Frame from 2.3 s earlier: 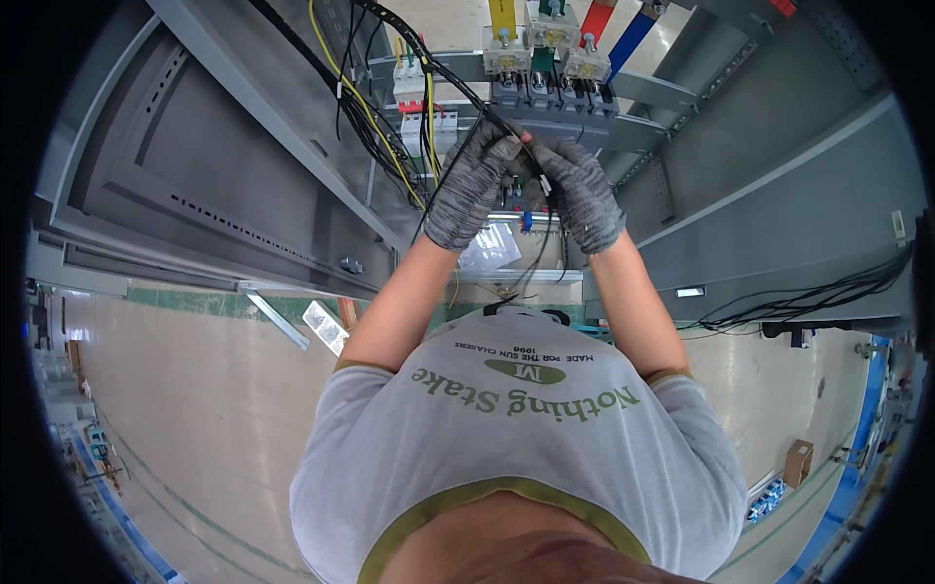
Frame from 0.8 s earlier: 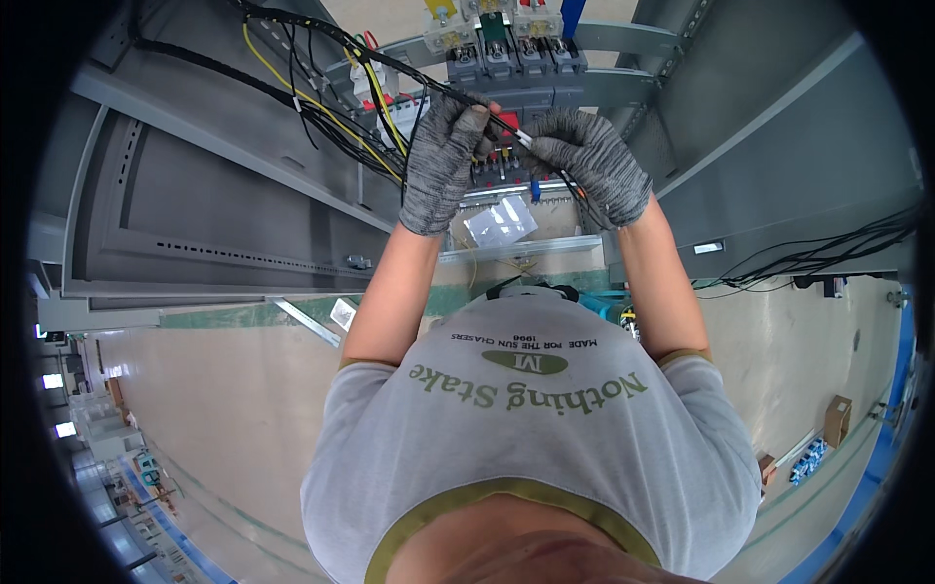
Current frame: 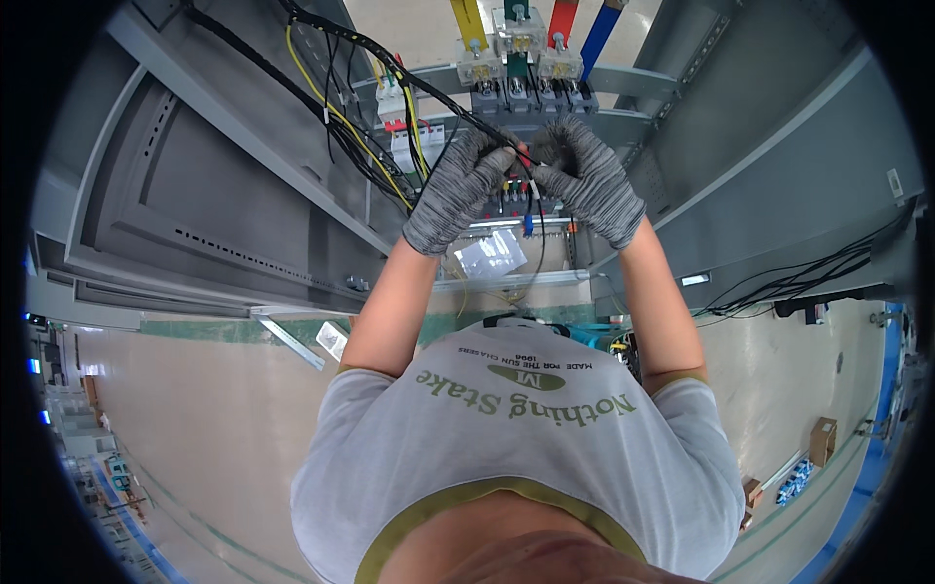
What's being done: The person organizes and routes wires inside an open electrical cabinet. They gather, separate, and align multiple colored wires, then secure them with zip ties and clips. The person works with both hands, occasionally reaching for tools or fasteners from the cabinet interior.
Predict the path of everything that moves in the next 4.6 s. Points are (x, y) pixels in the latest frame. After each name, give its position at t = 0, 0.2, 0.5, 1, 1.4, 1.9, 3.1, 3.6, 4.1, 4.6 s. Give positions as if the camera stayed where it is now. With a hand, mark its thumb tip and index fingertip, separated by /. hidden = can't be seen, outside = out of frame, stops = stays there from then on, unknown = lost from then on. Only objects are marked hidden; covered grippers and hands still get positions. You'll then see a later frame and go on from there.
black wire harness: (446, 102) (435, 87) (437, 82) (445, 91) (437, 90) (446, 94) (461, 100) (470, 88) (471, 84) (480, 46)
left hand: (508, 153)/(517, 147) (513, 144)/(517, 140) (520, 142)/(524, 138) (523, 151)/(525, 132) (533, 154)/(527, 138) (533, 148)/(529, 134) (542, 150)/(543, 145) (562, 119)/(551, 117) (530, 100)/(551, 97) (551, 49)/(560, 55)
right hand: (535, 170)/(535, 145) (535, 160)/(521, 131) (535, 154)/(527, 131) (543, 154)/(542, 137) (542, 174)/(545, 155) (553, 158)/(551, 143) (574, 203)/(570, 197) (562, 146)/(571, 130) (562, 109)/(561, 100) (568, 56)/(564, 44)

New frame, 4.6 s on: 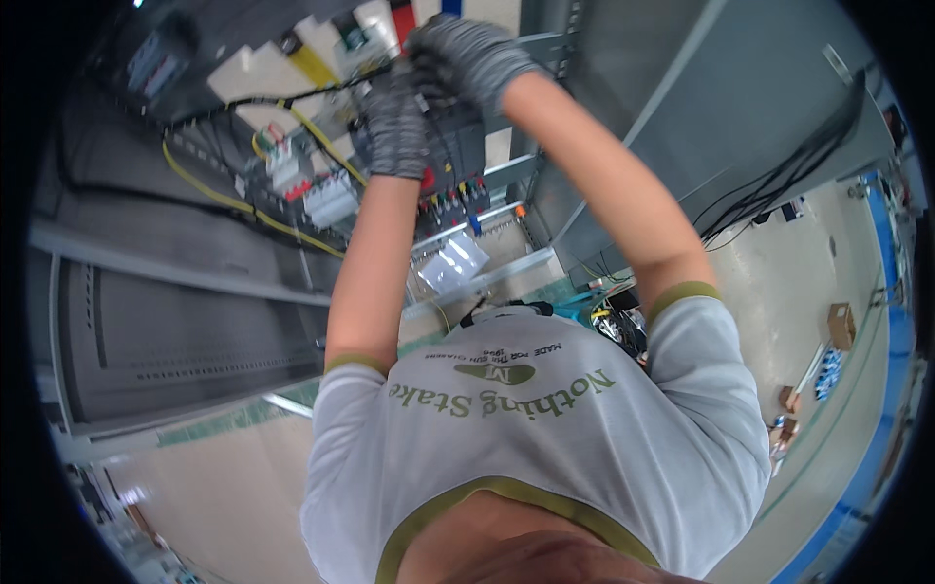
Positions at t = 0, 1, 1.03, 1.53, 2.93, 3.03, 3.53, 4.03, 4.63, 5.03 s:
black wire harness: (336, 88) (344, 99) (328, 106) hidden (320, 71) (318, 58) (280, 52) (266, 46) (273, 40) (289, 85)
left hand: (407, 59)/(420, 62) (405, 94)/(408, 97) (410, 105)/(409, 110) (555, 268)/(551, 255) (287, 139)/(269, 130) (245, 114)/(228, 100) (249, 72)/(233, 67) (249, 61)/(235, 63) (272, 56)/(246, 45) (274, 90)/(260, 80)
right hand: (426, 59)/(419, 49) (541, 181)/(542, 179) (542, 190)/(543, 190) (551, 275)/(548, 272) (410, 27)/(407, 16) (408, 11)/outside (389, 47)/(381, 25) (336, 35)/(347, 20) (356, 27)/(360, 12) (381, 86)/(376, 78)

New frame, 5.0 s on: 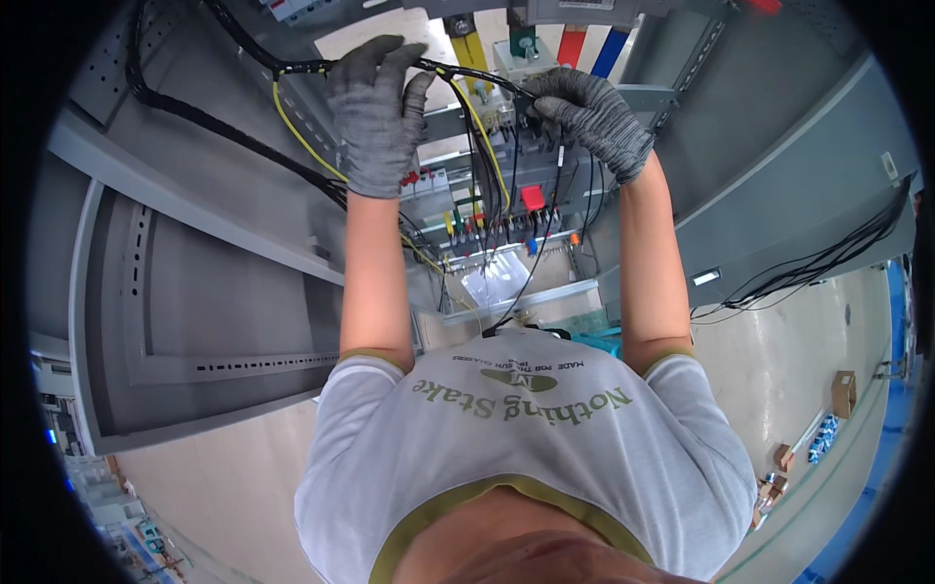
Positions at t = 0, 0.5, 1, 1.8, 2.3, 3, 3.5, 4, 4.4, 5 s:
black wire harness: (482, 74) (469, 98) (469, 102) (456, 125) (448, 139) (448, 139) (448, 139) (448, 139) (448, 139) (414, 111)
yellow and black wire bunch: (489, 153) (436, 146) (439, 195) (391, 215) (400, 227) (485, 386) (461, 320) (468, 275) (476, 274) (457, 229)
left hand: (427, 70)/(411, 54) (442, 132)/(436, 110) (460, 228)/(462, 208) (422, 246)/(413, 232) (443, 273)/(435, 265) (475, 361)/(480, 345) (464, 363)/(469, 360) (472, 344)/(479, 348) (490, 362)/(494, 350) (421, 121)/(423, 110)
right hand: (541, 104)/(531, 94) (533, 120)/(526, 106) (528, 121)/(520, 109) (623, 416)/(625, 414) (594, 487)/(591, 486) (452, 376)/(464, 352) (592, 333)/(598, 322) (491, 330)/(483, 323) (493, 334)/(480, 338) (466, 239)/(465, 246)

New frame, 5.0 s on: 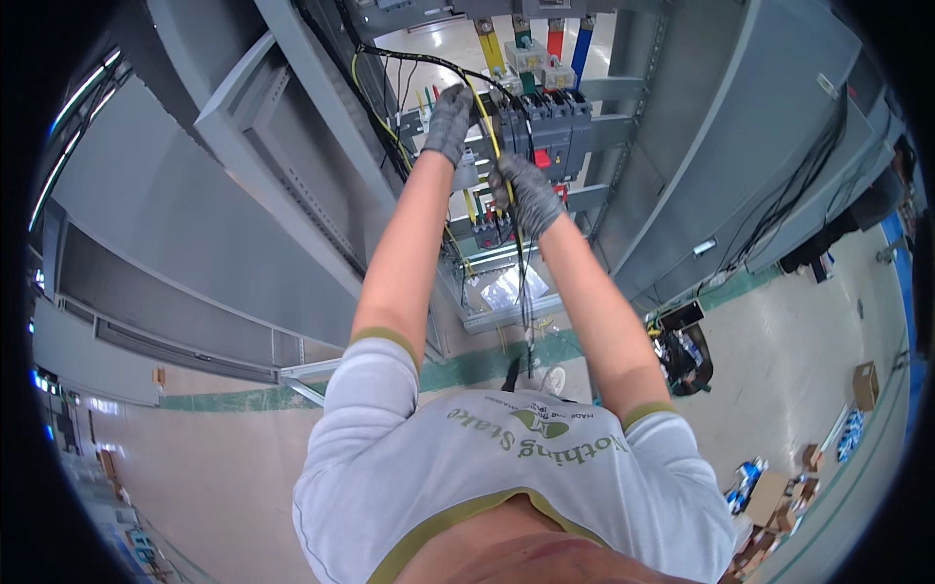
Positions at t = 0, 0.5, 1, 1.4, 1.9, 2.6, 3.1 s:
black wire harness: (467, 72) (492, 17) (503, 16) stops
yellow and black wire bunch: (494, 146) (493, 90) (488, 90) (508, 104) (510, 106) (516, 130) (469, 174)
left hand: (469, 87)/(469, 85) (468, 25)/(468, 28) (501, 81)/(492, 78) (498, 73)/(495, 76) (498, 77)/(495, 79) (514, 66)/(511, 63) (477, 93)/(475, 84)
right hand: (499, 160)/(498, 167) (498, 120)/(492, 114) (491, 117)/(491, 111) (564, 109)/(564, 105) (568, 108)/(568, 102) (541, 193)/(549, 179) (590, 316)/(591, 308)

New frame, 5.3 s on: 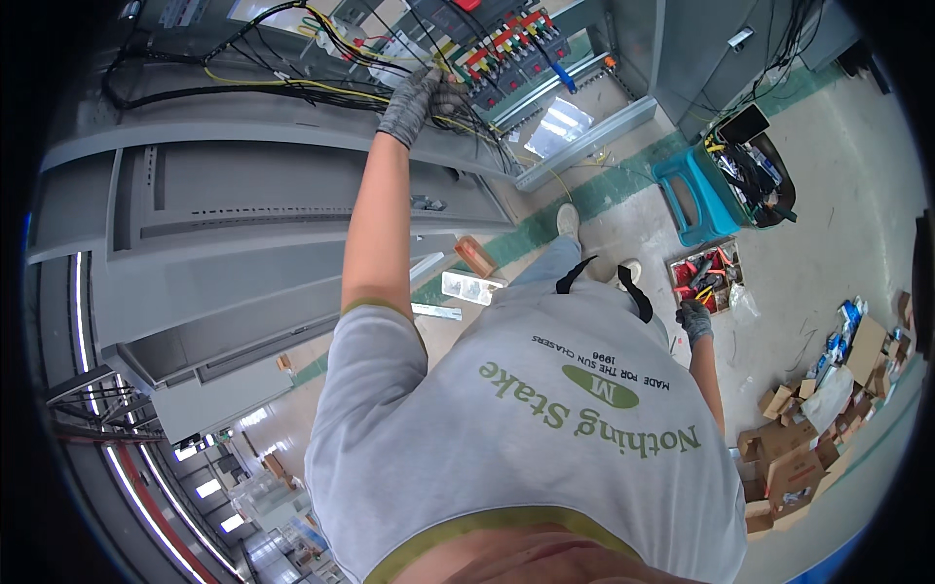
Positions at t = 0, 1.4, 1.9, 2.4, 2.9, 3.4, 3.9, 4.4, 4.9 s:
yellow and black wire bunch: (373, 58) (394, 57) (367, 53) stops
thin black wire: hidden hidden hidden (461, 142) (436, 130) (461, 127) (581, 153) (552, 203) (538, 216)
small white wire marker sleeve: hidden hidden hidden hidden hidden (625, 180) (618, 165) (594, 213) (576, 224)
left hand: (440, 68)/(451, 77) (462, 95)/(464, 88) (473, 135)/(477, 132) (453, 143)/(448, 133) (436, 127)/(435, 123) (489, 138)/(489, 130) (558, 141)/(561, 137) (520, 187)/(527, 181) (507, 202)/(513, 195)
right hand: (682, 302)/(681, 303) (692, 323)/(691, 322) (667, 302)/(667, 300) (603, 232)/(606, 233) (600, 234)/(603, 233) (629, 181)/(625, 175) (623, 174)/(621, 167) (599, 223)/(598, 215) (584, 233)/(583, 223)

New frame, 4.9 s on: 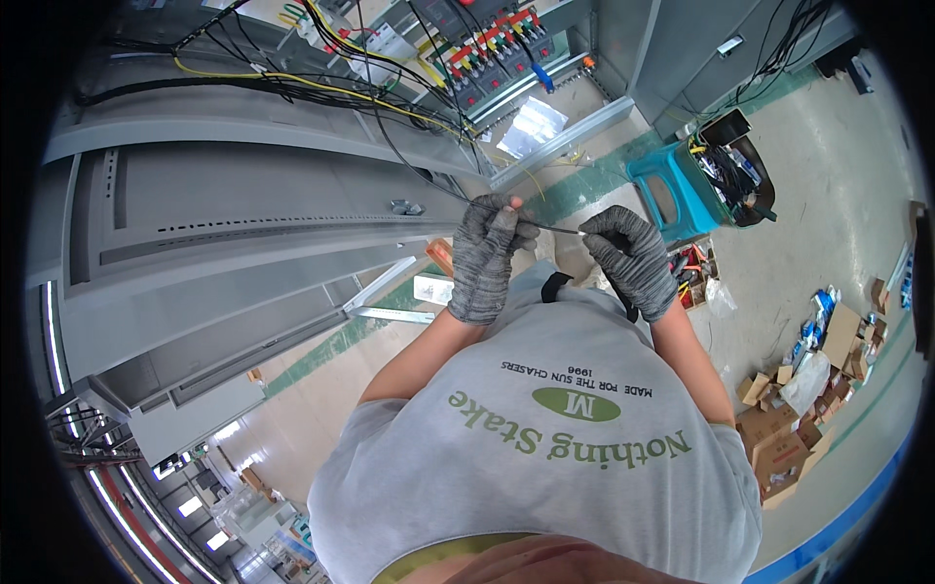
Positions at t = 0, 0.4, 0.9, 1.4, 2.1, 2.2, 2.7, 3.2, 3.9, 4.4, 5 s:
thin black wire: (544, 226) (546, 229) (536, 227) (501, 200) (466, 176) (461, 158) (488, 120) hidden hidden hidden hidden
small white wire marker sleeve: (581, 234) (580, 236) (562, 235) (526, 209) (406, 123) (386, 84) hidden hidden hidden hidden hidden
left hand: (514, 212)/(518, 205) (522, 216)/(524, 209) (534, 212)/(539, 205) (501, 181)/(509, 190) (429, 128)/(432, 135) (403, 80)/(407, 89) outside outside (640, 194)/(654, 183) (628, 189)/(628, 184) (542, 119)/(534, 106)
right hand: (590, 243)/(588, 233) (588, 243)/(587, 236) (573, 241)/(569, 234) (538, 219)/(540, 213) (500, 208)/(502, 196) (502, 205)/(503, 193) (527, 199)/(529, 185) (564, 208)/(568, 197) (706, 288)/(707, 287) (740, 179)/(737, 170) (745, 174)/(745, 168)

